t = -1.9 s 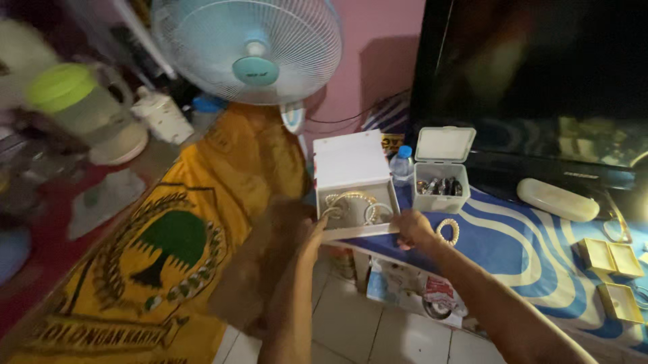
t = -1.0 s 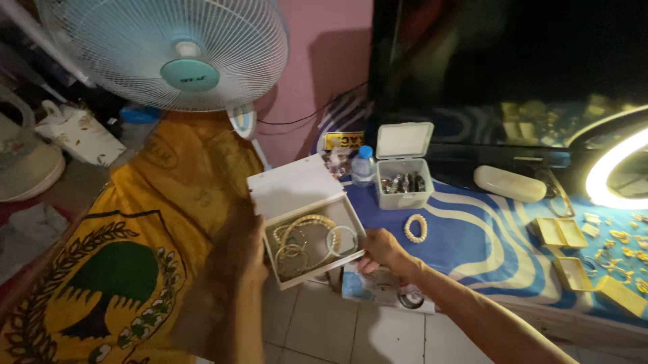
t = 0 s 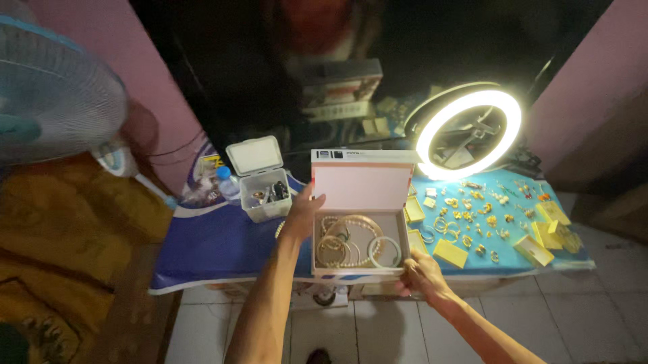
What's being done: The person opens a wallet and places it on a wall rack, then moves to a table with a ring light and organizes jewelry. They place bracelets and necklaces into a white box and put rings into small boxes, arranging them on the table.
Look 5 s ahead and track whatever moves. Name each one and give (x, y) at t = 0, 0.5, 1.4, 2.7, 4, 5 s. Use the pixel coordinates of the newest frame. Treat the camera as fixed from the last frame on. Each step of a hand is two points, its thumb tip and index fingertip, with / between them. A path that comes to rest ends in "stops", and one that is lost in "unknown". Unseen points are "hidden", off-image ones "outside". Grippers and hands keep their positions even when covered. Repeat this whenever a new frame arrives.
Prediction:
white hinged cardboard box: (359, 220) (356, 206) (351, 202) (349, 225) stops
white glasses case: hidden hidden hidden (413, 169) outside outside
left hand: (322, 196)/(323, 183) (323, 183)/(320, 177) (318, 176)/(314, 180) (374, 153)/(368, 144) outside outside
right hand: (410, 265)/(400, 260) (398, 241)/(387, 238) (404, 218)/(404, 213) (420, 189)/(427, 162) outside outside

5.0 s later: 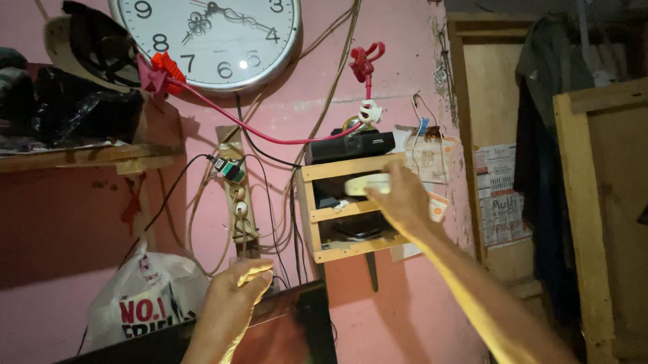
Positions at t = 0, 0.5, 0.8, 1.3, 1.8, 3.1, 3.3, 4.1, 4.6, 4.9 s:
white glasses case: (367, 186) (340, 177) (338, 177) hidden hidden hidden hidden hidden hidden hidden
left hand: (269, 272)/(273, 262) (243, 292)/(249, 280) (215, 314)/(223, 299) outside/(176, 360) outside outside outside outside outside outside
right hand: (365, 189)/(384, 173) (342, 186)/(348, 168) (338, 229)/(345, 205) (254, 340)/(257, 320) outside outside outside outside outside outside

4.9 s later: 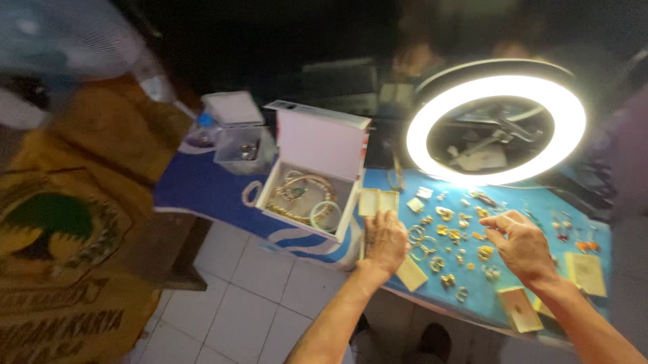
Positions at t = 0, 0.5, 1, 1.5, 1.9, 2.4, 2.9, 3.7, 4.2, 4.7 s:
bunch of bangles: (306, 203) (306, 203) (306, 203) (306, 203) (306, 203) (307, 197) (308, 196) (295, 186) stops
left hand: (404, 239)/(398, 229) (423, 237)/(414, 241) (406, 236)/(405, 234) (280, 183)/(279, 184) (287, 186)/(288, 187) (298, 192)/(304, 185) (296, 193)/(301, 191) (296, 181)/(293, 180) (295, 183)/(291, 171) (301, 178)/(298, 170)
right hand: (485, 231)/(481, 221) (424, 227)/(419, 214) (435, 224)/(431, 214) (343, 207)/(339, 197) (335, 204)/(326, 189) (333, 192)/(334, 187) (334, 189)/(333, 185) (318, 186)/(323, 186) (307, 174)/(308, 180) (298, 178)/(297, 172)

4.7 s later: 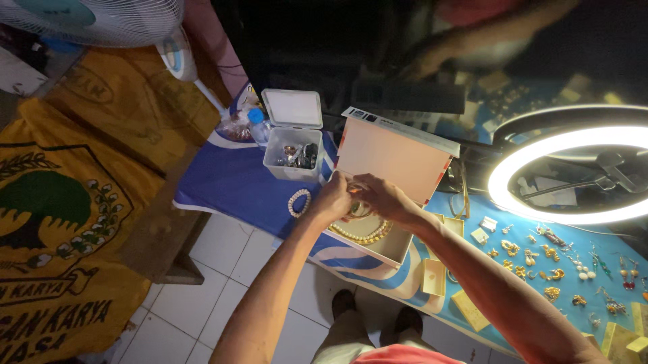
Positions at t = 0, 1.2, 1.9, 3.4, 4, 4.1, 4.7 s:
bunch of bangles: (356, 200) (349, 182) (314, 171) (316, 172) (316, 173) (317, 173) (311, 176)
pearl and gold necklace: (360, 226) (360, 226) (345, 215) (353, 219) (348, 220) (349, 221) (359, 211)
left hand: (356, 192)/(350, 182) (345, 170)/(344, 164) (308, 154)/(311, 152) (310, 158)/(310, 159) (310, 157)/(312, 157) (312, 158)/(311, 159) (305, 160)/(305, 161)
right hand: (355, 193)/(351, 184) (365, 174)/(349, 166) (354, 213)/(349, 209) (358, 188)/(357, 181) (356, 204)/(349, 198) (353, 207)/(348, 204) (332, 205)/(339, 207)

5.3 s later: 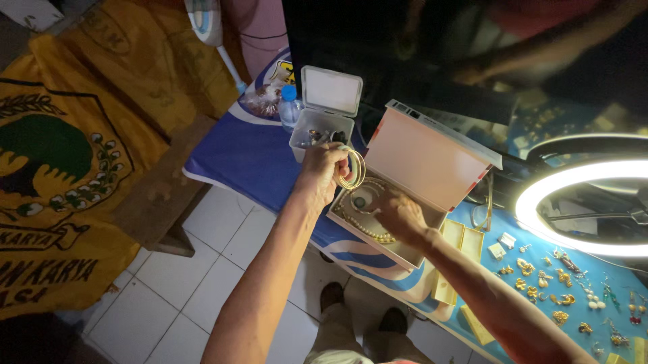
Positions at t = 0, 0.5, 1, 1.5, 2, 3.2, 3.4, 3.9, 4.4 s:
bunch of bangles: (348, 168) (364, 178) (372, 198) (373, 202) (363, 202) stops
left hand: (346, 148)/(346, 155) (361, 163)/(359, 167) (362, 190)/(360, 188) (359, 194)/(357, 192) (349, 171)/(346, 174) (329, 170)/(324, 172) (333, 174)/(328, 171) (337, 177)/(334, 171) (333, 181)/(332, 181)
right hand: (376, 211)/(374, 205) (388, 190)/(378, 190) (380, 198)/(376, 197) (374, 199)/(372, 189) (381, 200)/(372, 194) (374, 217)/(372, 194) (374, 214)/(371, 208) (384, 228)/(380, 219) (376, 220)/(380, 214)

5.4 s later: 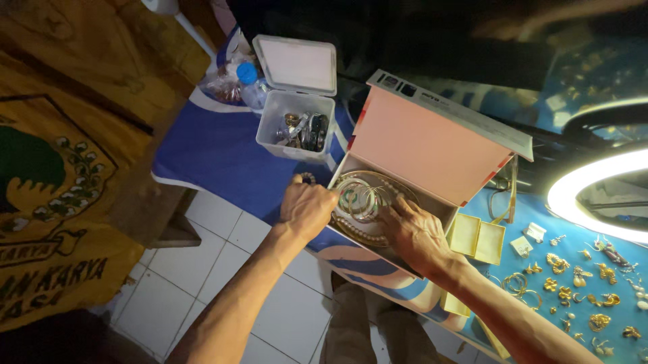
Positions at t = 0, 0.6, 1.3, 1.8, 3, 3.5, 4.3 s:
left hand: (328, 198)/(329, 204) (320, 194)/(324, 204) (320, 203)/(323, 208) (320, 195)/(330, 199) (342, 179)/(343, 166) (344, 199)/(352, 187) (358, 210)/(352, 203)
right hand: (386, 227)/(383, 212) (385, 221)/(384, 210) (386, 225)/(386, 214) (408, 221)/(402, 205) (376, 214)/(371, 209) (381, 211)/(375, 197) (386, 219)/(386, 205)

